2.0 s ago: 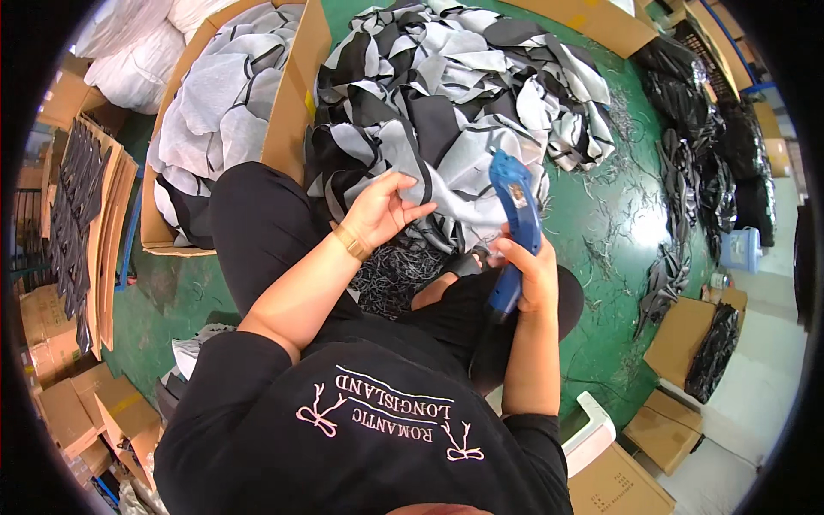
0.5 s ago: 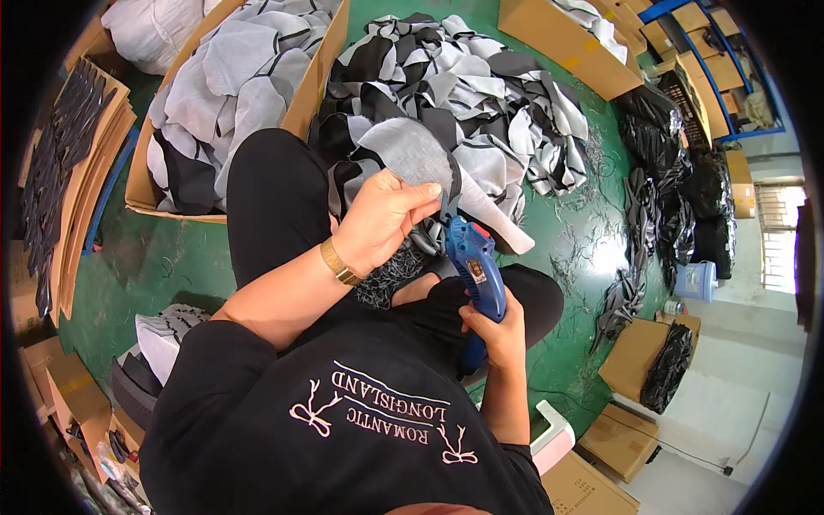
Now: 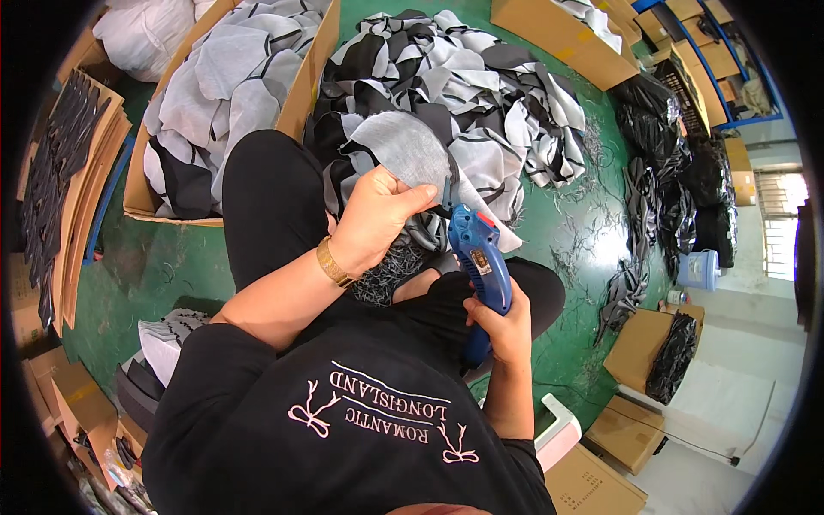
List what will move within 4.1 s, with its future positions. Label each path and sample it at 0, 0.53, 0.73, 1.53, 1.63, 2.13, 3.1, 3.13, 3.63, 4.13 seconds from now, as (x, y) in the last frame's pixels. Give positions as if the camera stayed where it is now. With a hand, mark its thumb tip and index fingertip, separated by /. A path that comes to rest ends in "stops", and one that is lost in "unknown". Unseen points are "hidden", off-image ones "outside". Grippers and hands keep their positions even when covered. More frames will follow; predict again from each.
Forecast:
blue electric scissors: (484, 268) (489, 263) (509, 235) (492, 186) (484, 180) (481, 196) (481, 271) (481, 269) (500, 267) (482, 280)
grey and black fabric piece: (409, 154) (413, 167) (426, 179) (431, 177) (433, 198) (424, 215) (431, 225) (432, 226) (431, 216) (428, 207)
left hand: (432, 187)/(437, 180) (431, 203)/(433, 198) (434, 214)/(442, 197) (440, 198)/(446, 173) (443, 207)/(450, 181) (439, 190)/(441, 172) (448, 212)/(456, 184) (449, 214)/(457, 185) (436, 187)/(445, 178) (434, 193)/(437, 175)
right hand: (467, 304)/(475, 283) (472, 299)/(478, 277) (488, 274)/(493, 255) (459, 222)/(479, 209) (454, 222)/(478, 205) (469, 238)/(472, 220) (475, 314)/(467, 299) (477, 312)/(468, 298) (482, 305)/(490, 286) (469, 316)/(479, 297)

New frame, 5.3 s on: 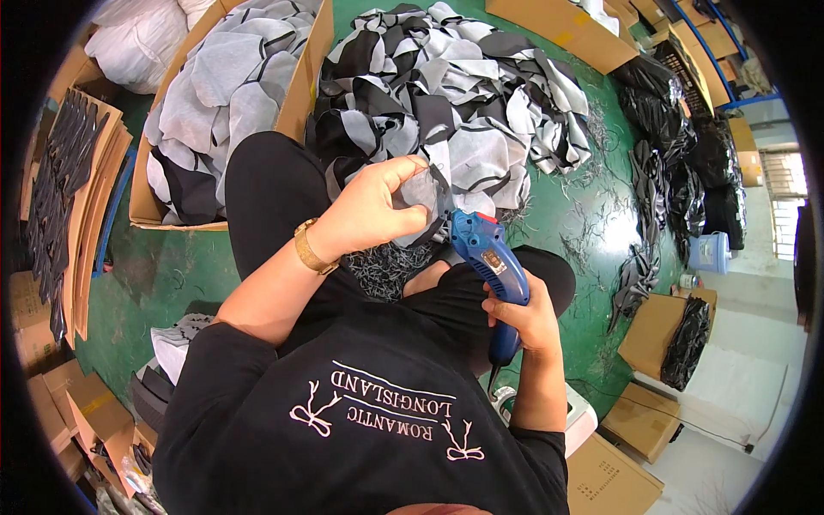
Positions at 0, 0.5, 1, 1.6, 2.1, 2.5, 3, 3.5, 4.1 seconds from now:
blue electric scissors: (496, 264) (495, 247) (480, 197) (480, 214) (522, 231) (488, 258) (497, 257) (503, 259) (515, 198)
grey and black fabric piece: (420, 200) (422, 217) (439, 240) (437, 237) (411, 174) (409, 168) (416, 175) (420, 183) (437, 212)
left hand: (422, 212)/(434, 181) (408, 233)/(436, 204) (430, 194)/(444, 211) (419, 162)/(456, 176) (416, 154)/(427, 154) (429, 172)/(432, 154) (429, 184)/(442, 171) (423, 196)/(439, 189) (422, 211)/(445, 195)
right hand: (486, 307)/(488, 284) (484, 289)/(486, 266) (456, 240)/(473, 217) (458, 262)/(471, 231) (498, 274)/(503, 250) (477, 297)/(479, 276) (485, 299)/(485, 276) (491, 303)/(491, 279) (492, 238)/(497, 217)

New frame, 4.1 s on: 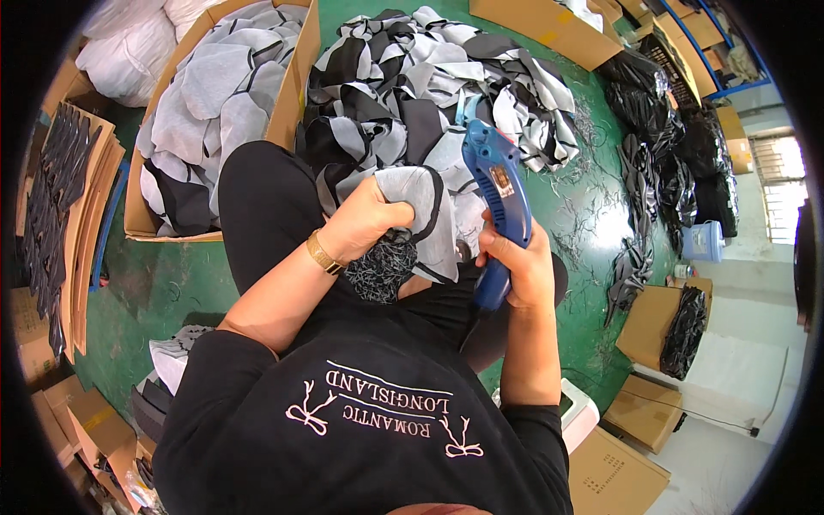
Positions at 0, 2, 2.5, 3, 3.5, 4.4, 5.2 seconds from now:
blue electric scissors: (502, 196) (513, 244) (482, 269) (488, 197) (493, 229) (481, 259) (485, 233)
grey and black fabric piece: (426, 212) (416, 190) (406, 168) (427, 186) (415, 196) (413, 203) (423, 204)
left hand: (412, 212)/(434, 196) (419, 192)/(428, 178) (415, 193)/(424, 178) (435, 227)/(444, 209) (413, 192)/(421, 186) (415, 209)/(419, 202) (398, 223)/(417, 195)
right hand: (481, 236)/(485, 215) (495, 284)/(496, 265) (477, 301)/(493, 284) (462, 238)/(481, 222) (476, 268)/(481, 250) (477, 299)/(479, 279) (479, 274)/(475, 257)

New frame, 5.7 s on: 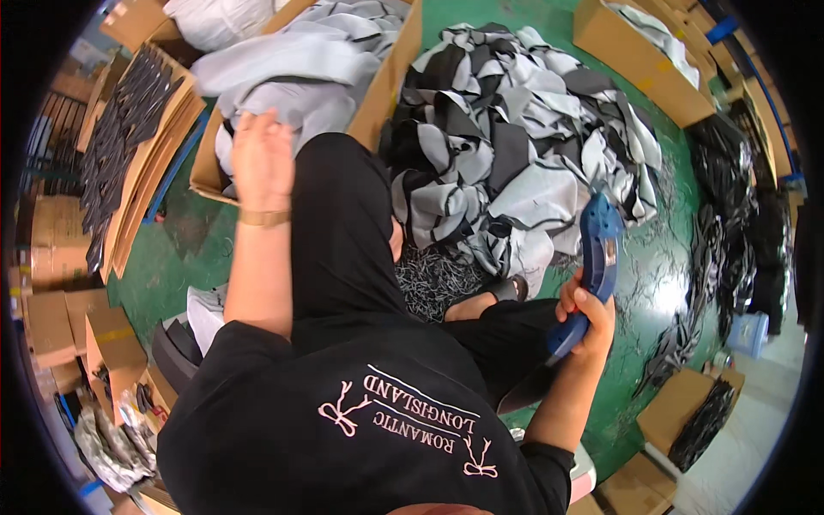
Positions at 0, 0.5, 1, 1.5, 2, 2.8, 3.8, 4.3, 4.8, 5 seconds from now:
blue electric scissors: (599, 261) (597, 249) (589, 245) (540, 253) (542, 258) (587, 262) (523, 246) (528, 242) (522, 302) (523, 302)
grey and black fabric piece: (283, 64) (287, 140) stops
grey and black fabric piece: hidden (454, 224) (460, 222) (475, 301) (472, 301) (493, 348) (474, 232) (467, 236) (451, 184) (451, 185)
left hand: (277, 112)/(270, 102) (463, 195)/(473, 187) (463, 208)/(461, 199) (507, 273)/(498, 269) (430, 273)/(473, 260) (431, 351)/(446, 337) (461, 195)/(488, 197) (486, 244)/(490, 229) (477, 206)/(477, 183) (476, 209)/(476, 181)
right hand: (581, 294)/(577, 274) (584, 274)/(577, 260) (576, 269)/(570, 258) (526, 281)/(526, 260) (532, 287)/(528, 264) (569, 314)/(560, 276) (494, 276)/(515, 258) (506, 279)/(520, 261) (505, 340)/(518, 318) (505, 343)/(516, 320)

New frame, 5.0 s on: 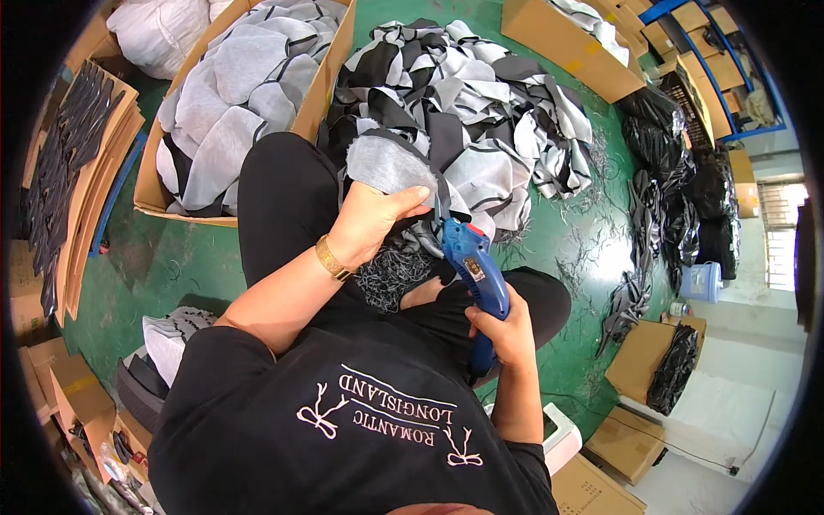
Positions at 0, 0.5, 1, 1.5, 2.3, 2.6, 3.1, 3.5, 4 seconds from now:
blue electric scissors: (478, 273) (484, 275) (488, 279) (486, 274) (488, 205) (481, 210) (492, 285) (489, 286) (497, 260)
grey and black fabric piece: (394, 171) (404, 179) (416, 195) (421, 212) (440, 231) (433, 237) (426, 236) (434, 247) (441, 217)
left hand: (422, 190)/(418, 165) (431, 208)/(427, 173) (423, 230)/(433, 181) (421, 239)/(441, 189) (447, 261)/(464, 224) (452, 202)/(458, 190) (443, 184)/(453, 174) (457, 203)/(467, 195) (458, 215)/(465, 194)
right hand: (468, 314)/(474, 291) (475, 316)/(479, 294) (480, 321)/(483, 297) (479, 316)/(482, 292) (466, 246)/(481, 230) (458, 254)/(474, 234) (490, 324)/(480, 307) (484, 329)/(477, 311) (494, 305)/(484, 289)

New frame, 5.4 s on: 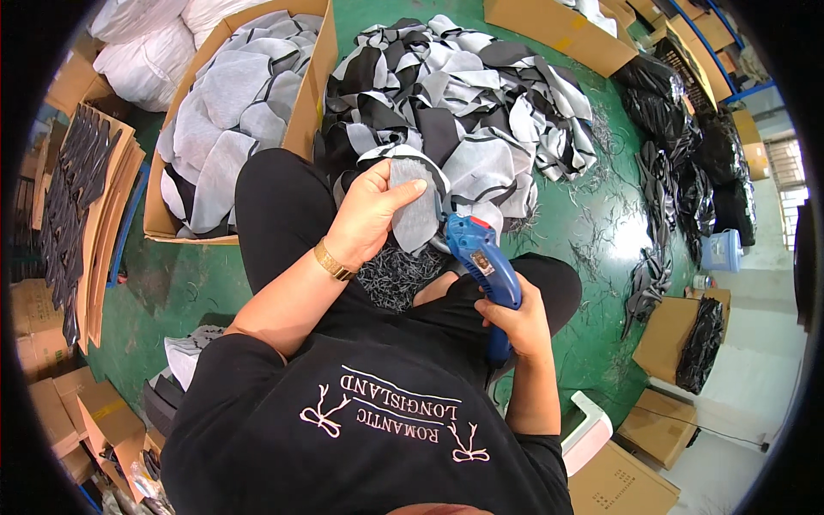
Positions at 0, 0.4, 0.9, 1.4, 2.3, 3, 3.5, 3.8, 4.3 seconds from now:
blue electric scissors: (487, 267) (488, 263) (494, 268) (499, 240) (480, 214) (488, 266) (498, 268) (504, 264) (479, 189)
grey and black fabric piece: (415, 197) (417, 201) (415, 205) (423, 226) (425, 203) (417, 186) (417, 191) (420, 198) (435, 220)
left hand: (422, 183)/(425, 172) (427, 194)/(427, 180) (422, 224)/(429, 206) (421, 247)/(433, 236) (428, 189)/(438, 183) (432, 190)/(436, 175) (431, 205)/(442, 188) (426, 221)/(440, 210) (445, 255)/(459, 222)
right hand: (481, 306)/(486, 285) (481, 302)/(487, 283) (491, 309)/(490, 287) (482, 288)/(486, 265) (471, 260)/(480, 239) (480, 308)/(481, 286) (492, 311)/(493, 288) (498, 308)/(500, 285) (465, 237)/(482, 216)

